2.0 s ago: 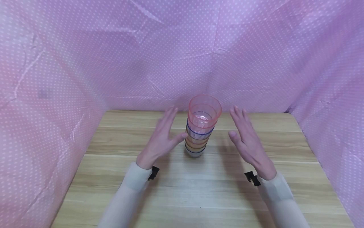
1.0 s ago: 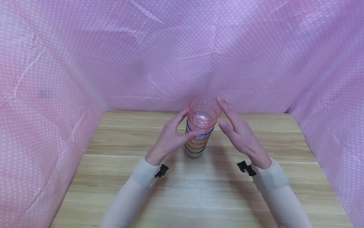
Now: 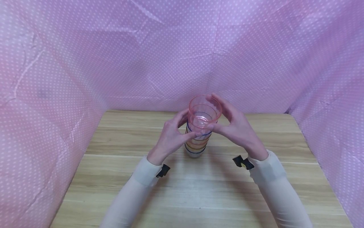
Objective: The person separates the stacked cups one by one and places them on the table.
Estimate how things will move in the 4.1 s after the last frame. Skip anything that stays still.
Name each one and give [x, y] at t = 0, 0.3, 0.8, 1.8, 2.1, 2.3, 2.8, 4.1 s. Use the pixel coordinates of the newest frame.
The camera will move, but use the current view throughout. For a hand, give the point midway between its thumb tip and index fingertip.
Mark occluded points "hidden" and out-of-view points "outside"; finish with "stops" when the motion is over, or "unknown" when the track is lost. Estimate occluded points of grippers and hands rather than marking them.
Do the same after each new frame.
pink translucent cup: [204, 115] [203, 114] [204, 115] [205, 112] [206, 110] [207, 109] [210, 107] [239, 112]
right hand: [208, 110] [207, 110] [207, 111] [208, 108] [210, 106] [211, 105] [214, 103] [244, 110]

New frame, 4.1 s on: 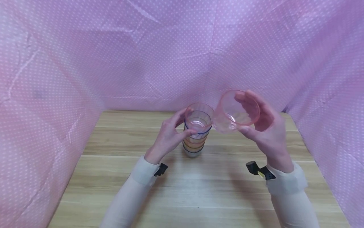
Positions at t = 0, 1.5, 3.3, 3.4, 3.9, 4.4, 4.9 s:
pink translucent cup: hidden [231, 134] [222, 141] [222, 141] [221, 141] [222, 141] [221, 144]
right hand: [241, 110] [235, 133] [224, 140] [224, 139] [223, 140] [224, 141] [229, 135]

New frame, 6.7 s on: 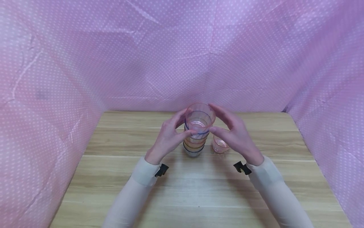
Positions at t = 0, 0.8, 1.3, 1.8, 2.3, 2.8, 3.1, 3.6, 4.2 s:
right hand: [209, 117] [204, 117] stops

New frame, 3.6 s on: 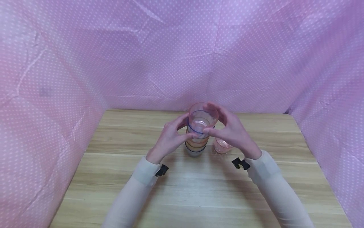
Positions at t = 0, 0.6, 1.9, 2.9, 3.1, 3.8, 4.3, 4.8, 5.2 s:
pink translucent cup: [202, 119] [203, 119] [206, 114] [215, 111] [217, 111] [232, 112] [239, 116] [245, 119] [250, 123]
right hand: [205, 117] [204, 118] [208, 113] [218, 110] [220, 111] [235, 111] [242, 115] [249, 119] [254, 123]

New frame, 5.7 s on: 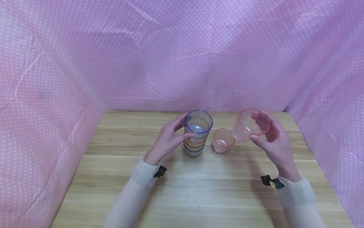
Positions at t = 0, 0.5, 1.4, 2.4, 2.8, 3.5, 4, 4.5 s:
pink translucent cup: [251, 125] [253, 128] [254, 134] [249, 138] [248, 139] [245, 140] stops
right hand: [255, 125] [257, 128] [258, 134] [253, 138] [252, 138] [249, 139] stops

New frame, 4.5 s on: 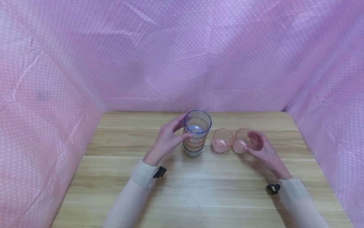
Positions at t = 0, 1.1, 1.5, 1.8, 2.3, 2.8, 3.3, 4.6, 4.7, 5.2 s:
right hand: [248, 141] [240, 128] [221, 126] [209, 124] [203, 123] [203, 123] [200, 124] stops

